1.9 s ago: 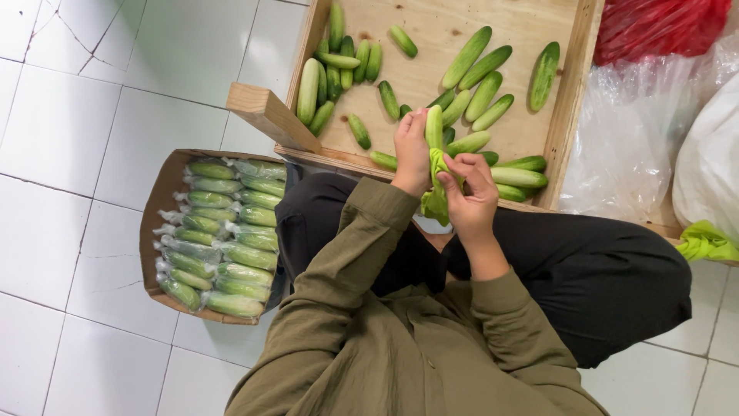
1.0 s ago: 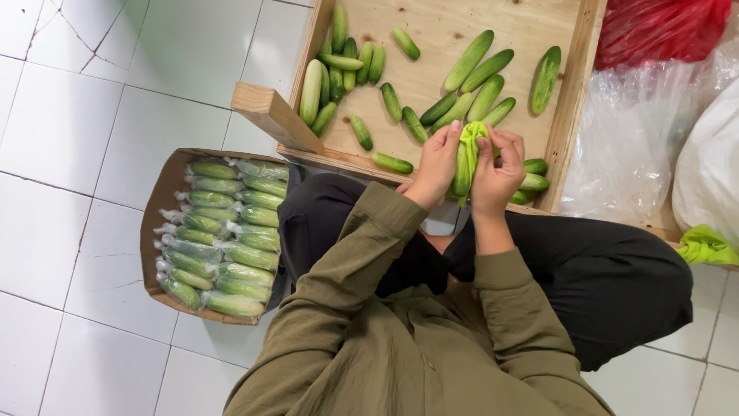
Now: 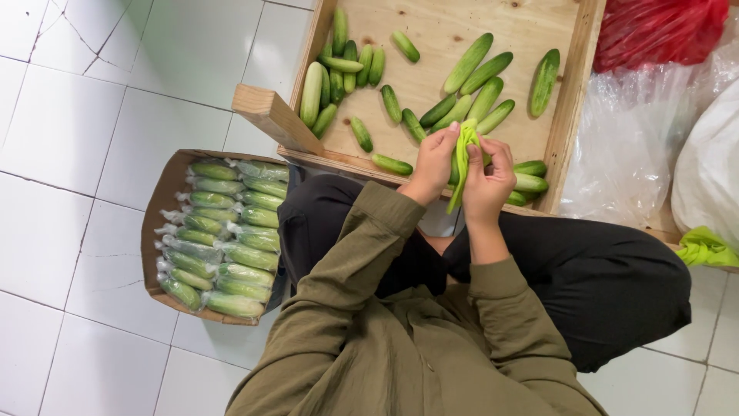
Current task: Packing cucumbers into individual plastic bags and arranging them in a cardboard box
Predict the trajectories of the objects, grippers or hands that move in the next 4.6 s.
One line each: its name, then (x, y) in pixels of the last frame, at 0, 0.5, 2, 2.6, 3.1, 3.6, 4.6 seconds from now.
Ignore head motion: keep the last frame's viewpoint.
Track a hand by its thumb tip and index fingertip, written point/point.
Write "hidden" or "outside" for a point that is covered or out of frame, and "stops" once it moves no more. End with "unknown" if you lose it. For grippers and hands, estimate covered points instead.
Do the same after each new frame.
pale green cucumber: (460, 159) (464, 162) (446, 132) (445, 135) (463, 169) (460, 140) (452, 161)
lime green cloth: (464, 156) (476, 150) (440, 187) (441, 175) (479, 152) (454, 175) (465, 153)
left hand: (454, 126)/(466, 140) (463, 125)/(472, 130) (432, 115)/(444, 110) (434, 115)/(442, 120) (467, 132)/(476, 133) (450, 123)/(461, 124) (467, 119)/(468, 127)
right hand: (473, 144)/(477, 140) (487, 132)/(492, 127) (449, 157)/(456, 150) (454, 152)/(456, 151) (494, 132)/(498, 128) (465, 152)/(471, 148) (482, 125)/(484, 123)

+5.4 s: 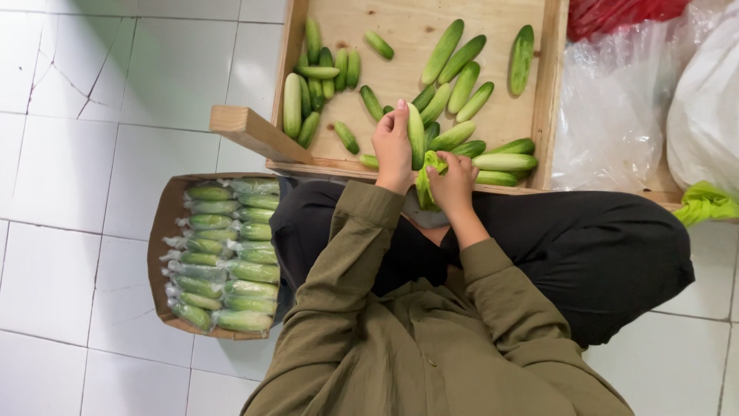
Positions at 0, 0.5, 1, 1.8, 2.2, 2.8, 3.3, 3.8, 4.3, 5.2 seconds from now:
pale green cucumber: (415, 136) (527, 155) (565, 180) (568, 171) (553, 167) (572, 149) (486, 136) (446, 129) (426, 168) (427, 137)
clear plastic bag: hidden hidden hidden (602, 95) (582, 70) (457, 120) (455, 161) (421, 192) (449, 156) (432, 100)
left hand: (399, 106)/(406, 116) (529, 122)/(530, 125) (604, 119)/(587, 106) (608, 87)/(600, 81) (589, 62)/(603, 53) (457, 131)/(447, 120) (448, 142)/(464, 123) (460, 149)/(474, 125) (455, 153)/(468, 145) (447, 108)/(454, 109)
right hand: (428, 169)/(438, 155) (517, 165)/(511, 158) (560, 181)/(555, 176) (560, 173)/(557, 166) (546, 171)/(546, 162) (562, 156)/(588, 138) (477, 142)/(500, 125) (450, 136)/(462, 120) (480, 100)/(487, 110) (463, 146)/(474, 127)

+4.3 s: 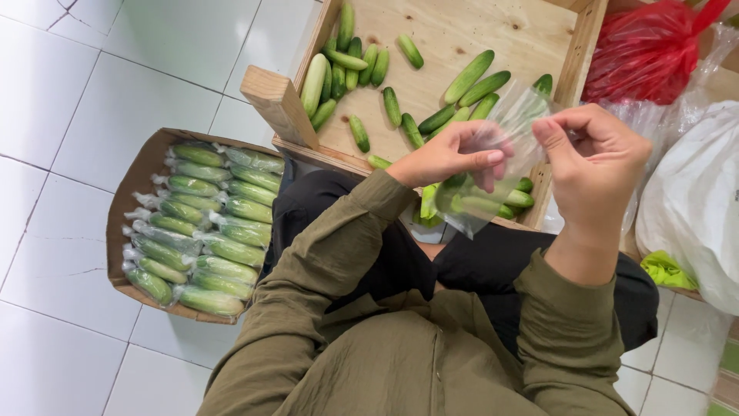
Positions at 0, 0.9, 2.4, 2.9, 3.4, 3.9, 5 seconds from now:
pale green cucumber: (464, 169) (458, 140) (461, 145) (449, 146) (453, 143) (441, 166) (431, 186)
clear plastic bag: (491, 162) (473, 106) (449, 91) (430, 94) (428, 92) (438, 111) (486, 138)
left hand: (502, 159)/(510, 156) (488, 116)/(489, 120) (467, 101)/(479, 103) (450, 96)/(459, 103) (448, 94)/(462, 98) (463, 116)/(474, 122) (505, 160)/(488, 166)
right hand: (538, 114)/(542, 126) (488, 157)/(500, 143) (468, 165)/(479, 178) (448, 167)/(454, 175) (463, 168)/(470, 169) (450, 183)/(453, 177) (547, 90)/(558, 92)

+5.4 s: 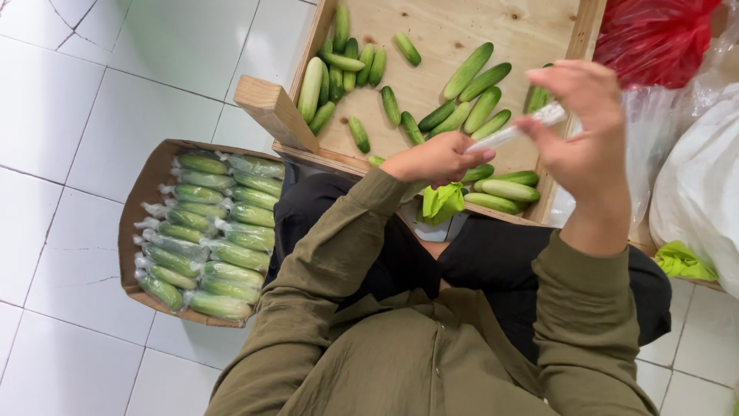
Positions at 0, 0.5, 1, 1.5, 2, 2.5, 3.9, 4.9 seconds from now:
pale green cucumber: (417, 181) (400, 173) (401, 171) (440, 166) hidden hidden (496, 175) (456, 174)
clear plastic bag: (491, 140) (462, 158) (477, 155) (483, 138) (471, 152) (463, 156) (495, 159) (468, 156)
left hand: (496, 156)/(468, 170) (469, 179)/(443, 171) (474, 157)/(444, 168) (474, 149)/(466, 148) (477, 140)/(475, 133) (472, 140)/(467, 135) (501, 165)/(495, 151) (480, 135)/(486, 125)
right hand: (512, 120)/(531, 76) (486, 169)/(503, 185) (508, 154)/(505, 176) (518, 129)/(518, 115) (434, 154)/(433, 150) (453, 156)/(467, 149) (511, 141)/(520, 138) (484, 142)/(489, 140)

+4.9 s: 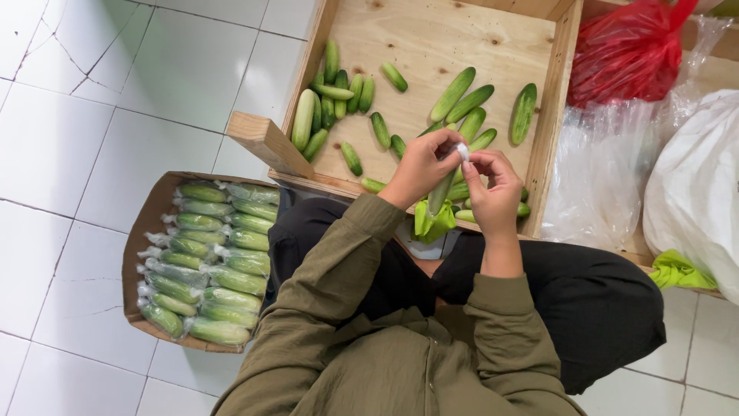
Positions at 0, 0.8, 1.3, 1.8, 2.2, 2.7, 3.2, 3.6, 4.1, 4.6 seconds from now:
pale green cucumber: (440, 191) (436, 206) (441, 202) (445, 201) (451, 187) (445, 173) (334, 193) (199, 262) (198, 240) (200, 243)
clear plastic bag: (450, 173) (452, 191) (461, 191) (465, 190) (457, 175) (446, 161) (330, 183) (192, 257) (189, 236) (191, 241)
left hand: (460, 154)/(465, 144) (472, 170)/(475, 160) (482, 178)/(484, 167) (486, 179)/(493, 165) (469, 146)/(467, 136) (444, 128)/(439, 123) (307, 167)/(304, 155) (208, 269)/(209, 266) (220, 272)/(204, 267) (214, 272)/(208, 270)
right hand: (464, 160)/(468, 158) (476, 167)/(480, 161) (494, 161)/(497, 159) (514, 159)/(518, 159) (497, 154)/(485, 148) (439, 186)/(442, 170) (338, 205)/(347, 186) (202, 276)/(205, 255) (203, 250)/(208, 236) (222, 253)/(200, 243)

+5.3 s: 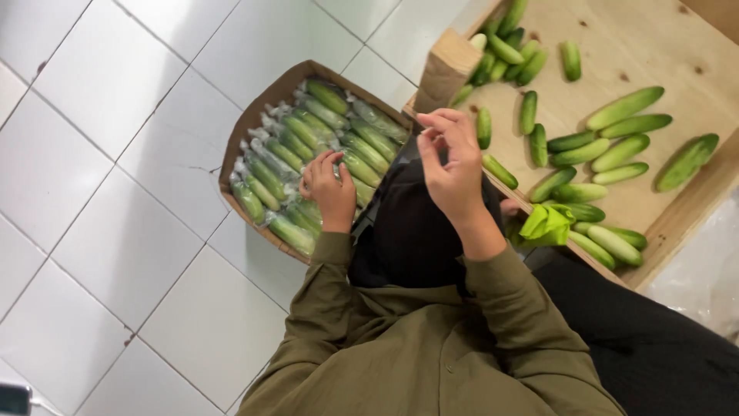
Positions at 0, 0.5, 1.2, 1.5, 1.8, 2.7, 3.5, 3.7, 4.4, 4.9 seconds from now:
lime green cloth: (545, 225) (539, 220) (537, 214) (547, 214) (625, 215) (645, 207) (632, 208) (633, 206) (628, 195) (625, 208)
small green cucumber: (484, 127) (484, 127) (472, 118) (568, 121) (639, 173) (639, 209) (640, 211) (635, 211) (626, 205) (626, 210)
left hand: (344, 170)/(342, 158) (602, 145)/(598, 138) (482, 125)/(477, 115) (579, 139)/(572, 114) (636, 161)/(656, 151) (660, 202)/(661, 202) (669, 196)/(663, 202) (665, 193)/(660, 195) (646, 171)/(644, 183) (648, 184)/(638, 199)
right hand: (420, 134)/(419, 116) (540, 233)/(571, 211) (542, 225)/(555, 217) (571, 217)/(569, 217) (672, 233)/(655, 227) (708, 191)/(718, 174) (693, 190)/(676, 200) (711, 189)/(703, 170) (657, 197)/(684, 178) (695, 175)/(670, 193)

